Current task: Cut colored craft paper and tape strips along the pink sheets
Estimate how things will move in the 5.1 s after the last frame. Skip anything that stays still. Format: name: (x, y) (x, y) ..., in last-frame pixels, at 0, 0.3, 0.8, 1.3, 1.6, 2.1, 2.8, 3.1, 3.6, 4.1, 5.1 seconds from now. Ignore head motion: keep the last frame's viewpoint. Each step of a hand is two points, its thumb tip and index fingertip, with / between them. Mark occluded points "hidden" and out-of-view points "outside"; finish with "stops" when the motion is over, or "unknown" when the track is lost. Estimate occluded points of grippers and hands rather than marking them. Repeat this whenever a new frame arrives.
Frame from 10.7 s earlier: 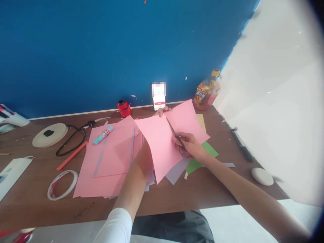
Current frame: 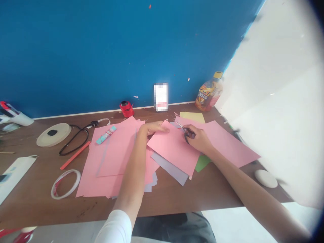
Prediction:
left hand: (169, 134)/(172, 130) (169, 130)/(172, 127) (171, 131)/(175, 127) (172, 130)/(177, 127) (172, 130)/(178, 129) (173, 128)/(177, 129) (169, 122)/(170, 123) (169, 123)/(173, 124) (170, 125)/(173, 127) (171, 125)/(172, 128) (172, 129)/(165, 130)

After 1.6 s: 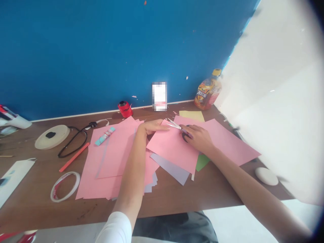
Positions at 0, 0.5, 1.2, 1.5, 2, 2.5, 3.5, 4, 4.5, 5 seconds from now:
black-handled scissors: (182, 129) (181, 129) (183, 129) (182, 129) (181, 130) (181, 130) (181, 130) (182, 130) (187, 125) (191, 121)
left hand: (171, 130)/(177, 128) (172, 128)/(176, 128) (168, 122)/(170, 123) (168, 123)/(172, 124) (169, 125)/(172, 126) (170, 125)/(171, 128) (171, 128)/(164, 129) (171, 129)/(167, 131) (167, 128)/(169, 129) (161, 125)/(165, 125)
right hand: (187, 134)/(180, 127) (188, 134)/(181, 127) (187, 134)/(182, 128) (187, 135)/(181, 129) (187, 135)/(180, 129) (188, 134)/(180, 129) (187, 135)/(180, 129) (188, 135)/(180, 129) (189, 130)/(188, 122) (192, 126)/(194, 122)

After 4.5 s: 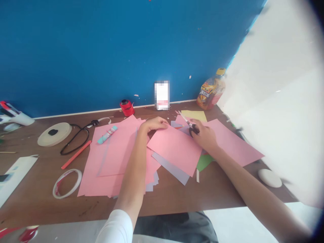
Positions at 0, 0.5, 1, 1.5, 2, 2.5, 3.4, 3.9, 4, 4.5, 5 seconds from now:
black-handled scissors: (189, 124) (193, 121) (197, 123) (188, 120) (193, 123) (194, 127) (192, 131) (191, 134) (190, 135) (189, 137) (189, 137)
pink paper piece: (176, 148) (170, 146) (164, 143) (163, 151) (167, 150) (160, 151) (150, 148) (157, 158) stops
left hand: (169, 128)/(170, 128) (163, 124)/(167, 124) (158, 123)/(161, 121) (148, 135)/(150, 131) (178, 139)/(173, 128) (168, 137)/(166, 127) (161, 135)/(161, 128) (170, 146)/(173, 142) (170, 145)/(173, 143) (171, 146)/(175, 143) (171, 146)/(172, 145)
right hand: (191, 130)/(190, 122) (194, 126)/(197, 122) (202, 127)/(202, 126) (192, 124)/(190, 119) (194, 126)/(193, 121) (199, 132)/(194, 128) (196, 136)/(190, 131) (198, 138)/(189, 133) (198, 138)/(189, 135) stops

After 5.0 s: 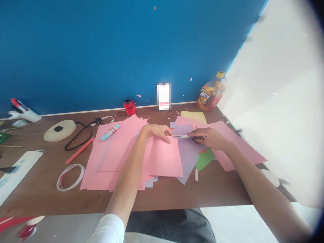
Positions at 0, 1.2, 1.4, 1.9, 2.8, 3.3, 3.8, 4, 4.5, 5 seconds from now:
black-handled scissors: (189, 136) (188, 130) (186, 130) (189, 129) (198, 124) (200, 124) (192, 124) (199, 127) stops
pink paper piece: (159, 156) (164, 153) (165, 153) (166, 149) (169, 146) stops
thin white tape roll: (70, 177) (70, 177) (70, 177) (70, 177) (79, 154) (173, 122) (170, 127) (172, 128) (175, 122) (175, 120)
left hand: (171, 144)/(172, 143) (177, 133)/(168, 136) (176, 133)/(170, 136) (156, 118)/(155, 111) (96, 157)/(96, 158) (164, 115)/(166, 121) (163, 116)/(162, 128) (165, 117)/(163, 128) (168, 120)/(171, 122) (171, 121)/(172, 123)
right hand: (198, 138)/(187, 136) (185, 136)/(186, 129) (181, 138)/(184, 130) (184, 137)/(187, 128) (199, 127)/(200, 123) (204, 129)/(201, 128) (192, 128)/(189, 126) (182, 132)/(178, 129) (180, 116)/(176, 115) (177, 115)/(177, 115)

